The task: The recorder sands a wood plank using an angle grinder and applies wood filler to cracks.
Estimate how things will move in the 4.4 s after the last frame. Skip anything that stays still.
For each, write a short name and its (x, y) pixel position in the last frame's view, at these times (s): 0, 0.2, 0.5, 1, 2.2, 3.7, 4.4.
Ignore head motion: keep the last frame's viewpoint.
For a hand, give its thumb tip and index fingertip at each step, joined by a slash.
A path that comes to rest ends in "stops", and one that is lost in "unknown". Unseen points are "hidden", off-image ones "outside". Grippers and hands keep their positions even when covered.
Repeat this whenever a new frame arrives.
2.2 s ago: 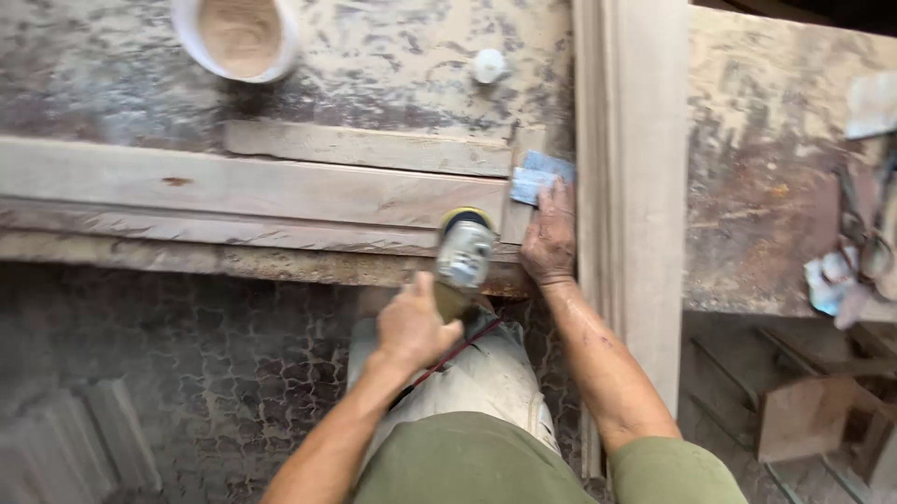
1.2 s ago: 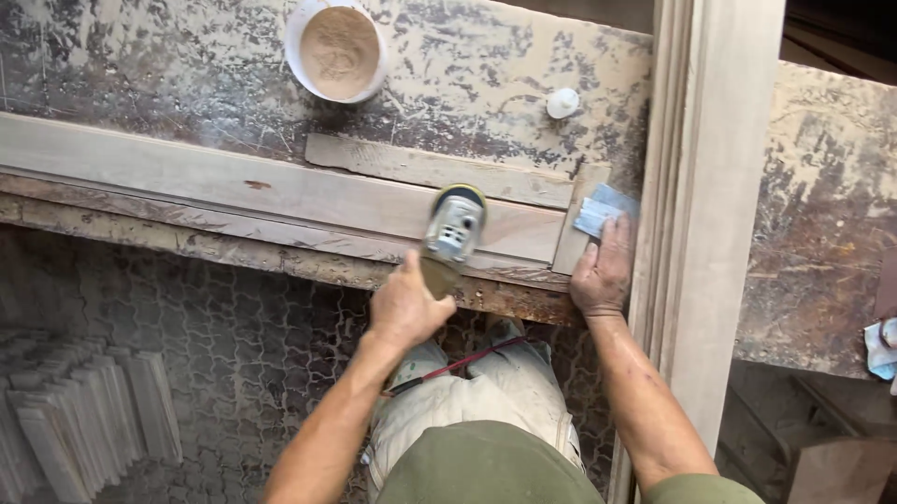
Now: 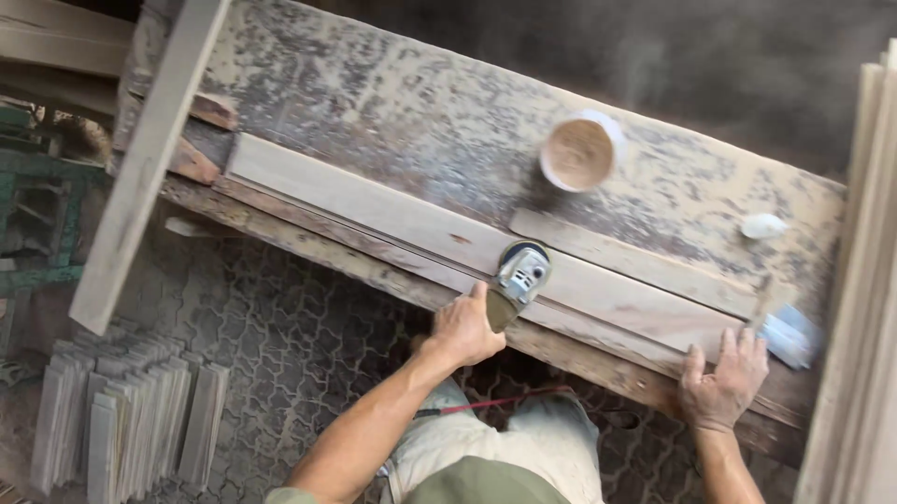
angle grinder with sanding disc: (505, 301) (375, 249) (228, 197) (434, 275) (591, 353) (262, 234) (205, 217)
left hand: (494, 327)/(478, 295) (374, 275)/(354, 238) (246, 213)/(222, 198) (441, 303)/(415, 268) (585, 388)/(561, 333) (267, 257)/(255, 234) (226, 240)/(207, 222)
right hand: (699, 348)/(733, 328) (653, 318)/(703, 310) (657, 318)/(705, 315) (680, 332)/(711, 317) (727, 374)/(751, 352) (561, 299)/(627, 298) (564, 302)/(626, 300)

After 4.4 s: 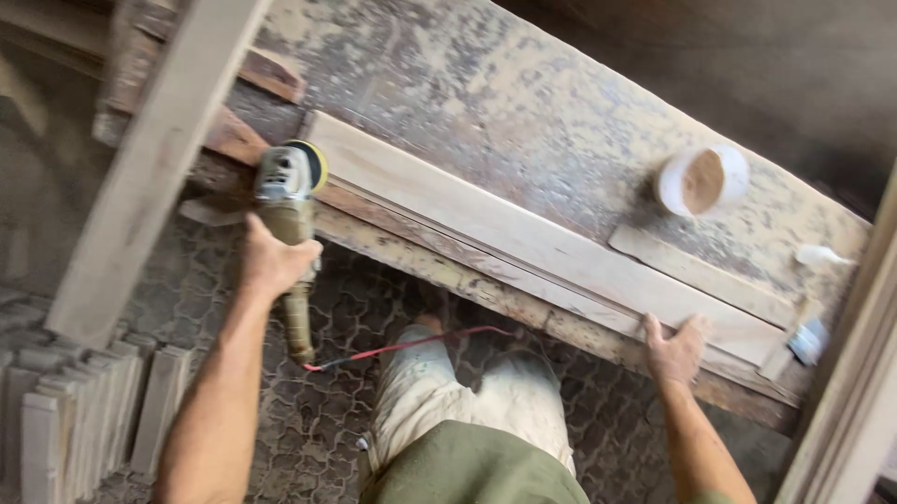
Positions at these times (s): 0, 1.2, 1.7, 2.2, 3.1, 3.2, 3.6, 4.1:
angle grinder with sanding disc: (286, 224) (584, 304) (369, 217) (688, 353) (298, 222) (302, 232) (409, 307) outside
wooden plank with a reddish knot: (544, 245) (544, 245) (544, 245) (544, 245) (544, 245) (544, 245) (544, 245) (561, 256)
left hand: (320, 254)/(282, 228) (576, 338)/(560, 295) (399, 234)/(367, 222) (677, 383)/(655, 336) (323, 231)/(283, 212) (317, 254)/(280, 230) (408, 329)/(432, 293) (641, 371)/(645, 329)
right hand: (647, 318)/(700, 317) (685, 373)/(721, 360) (658, 340)/(707, 325) (670, 395)/(686, 383) (482, 337)/(483, 307) (441, 347)/(441, 301) (466, 427)/(465, 369) outside

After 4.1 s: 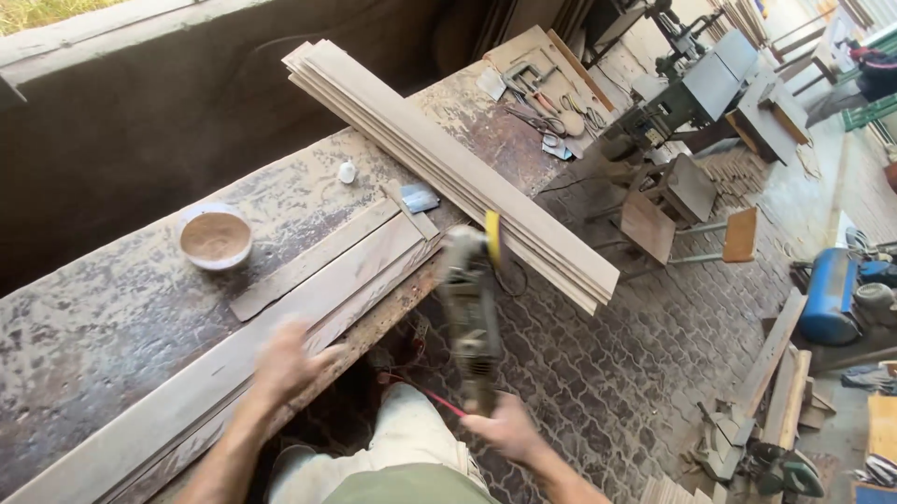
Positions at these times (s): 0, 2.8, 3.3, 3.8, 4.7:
angle grinder with sanding disc: (471, 319) (507, 175) stops
plain pale wooden plank: (462, 168) (462, 168) (462, 168) (428, 169) (210, 379)
right hand: (470, 423)/(471, 419) (422, 441)/(428, 419) (483, 250)/(500, 212) (495, 250)/(502, 209) (297, 360)/(263, 334)

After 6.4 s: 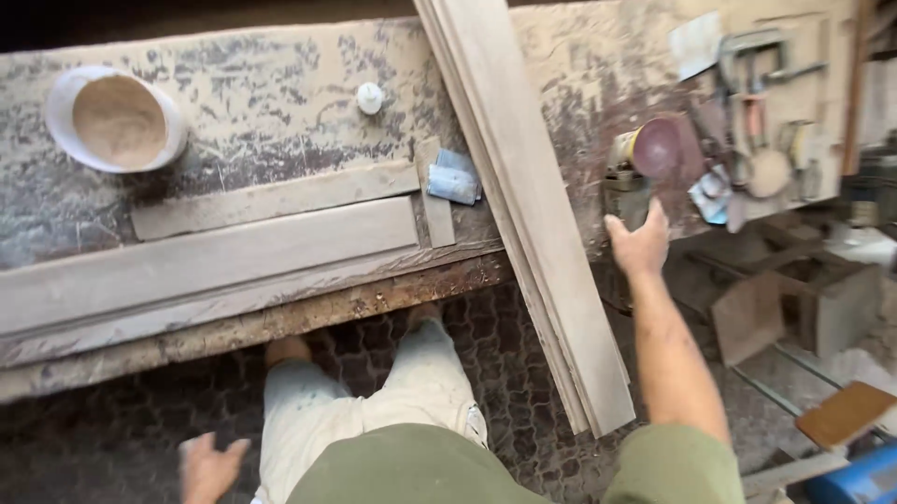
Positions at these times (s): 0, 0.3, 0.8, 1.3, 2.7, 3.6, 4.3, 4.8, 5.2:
angle grinder with sanding disc: (631, 203) (637, 234) (547, 328) (456, 425) (64, 482) outside outside outside outside
left hand: (238, 441)/(205, 439) (287, 404)/(269, 394) (298, 418)/(282, 402) (262, 434)/(255, 423) outside outside outside outside outside
right hand: (610, 222)/(656, 202) (612, 255)/(647, 228) unknown

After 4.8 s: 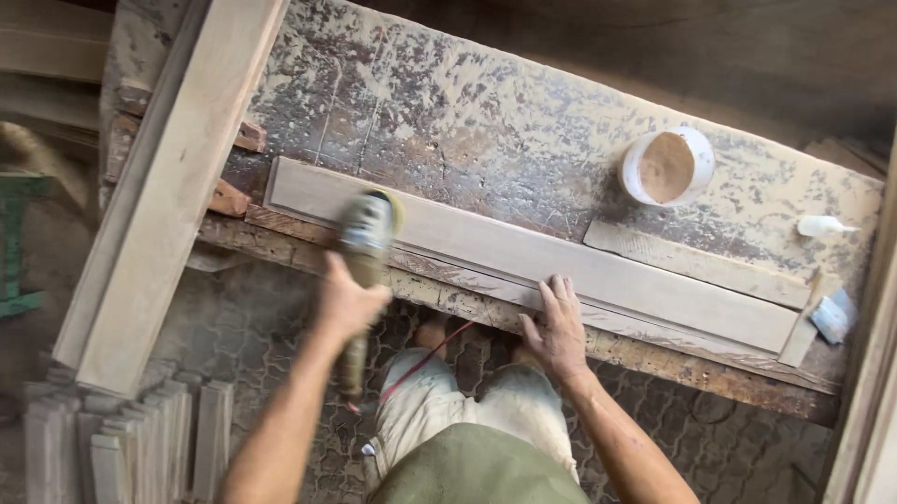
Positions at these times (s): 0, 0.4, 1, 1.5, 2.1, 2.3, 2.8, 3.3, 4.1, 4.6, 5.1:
angle grinder with sanding disc: (360, 273) (407, 278) (442, 295) (708, 359) (590, 332) (658, 345) (746, 360) (546, 322) (639, 355) (762, 394) (662, 378)
folded blue sandpaper: (834, 316) (834, 316) (834, 316) (834, 316) (859, 286) (864, 296) stops
left hand: (384, 293)/(350, 263) (417, 305)/(388, 274) (465, 316)/(419, 281) (727, 390)/(683, 334) (615, 353)/(574, 321) (682, 378)/(632, 333) (762, 392)/(716, 335) (574, 343)/(532, 314) (665, 385)/(618, 341) (766, 421)/(732, 369) (685, 406)/(639, 363)
right hand: (520, 316)/(543, 281) (572, 320)/(619, 294) (590, 333)/(623, 302) (730, 384)/(788, 372) (819, 319)/(840, 296) (777, 363)/(824, 351) (742, 371)/(805, 352) stops

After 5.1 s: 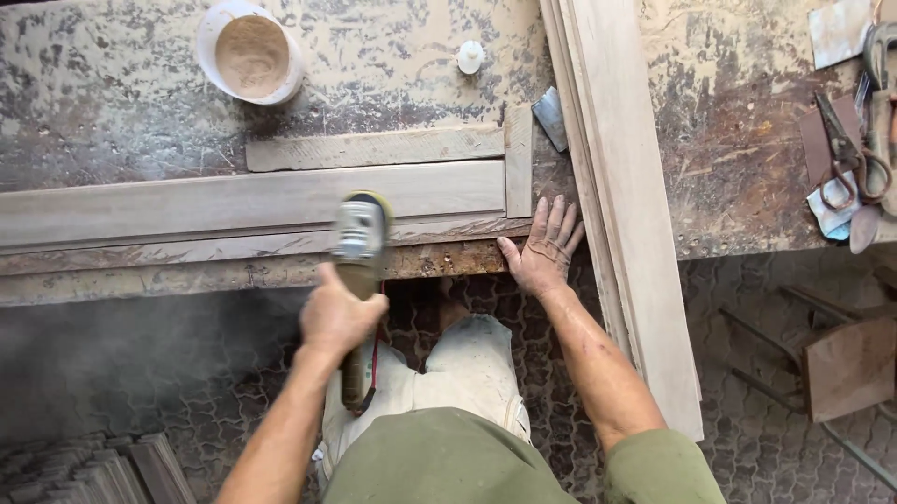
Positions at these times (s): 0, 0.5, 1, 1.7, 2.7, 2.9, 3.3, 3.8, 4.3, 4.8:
angle grinder with sanding disc: (357, 280) (419, 267) (446, 255) (16, 292) (158, 257) outside outside (33, 290) (68, 271) outside
left hand: (384, 300)/(336, 274) (427, 297)/(391, 263) (443, 286)/(412, 245) (48, 301)/(9, 298) (167, 281)/(136, 255) outside outside (35, 310)/(9, 285) (78, 295)/(51, 266) outside
right hand: (496, 243)/(541, 203) (501, 243)/(542, 203) (510, 241)/(544, 200) (462, 246)/(508, 197) (383, 250)/(433, 202) (381, 246)/(439, 202) (384, 249)/(441, 203) (385, 243)/(443, 199) (381, 247)/(438, 202) (392, 248)/(440, 202)

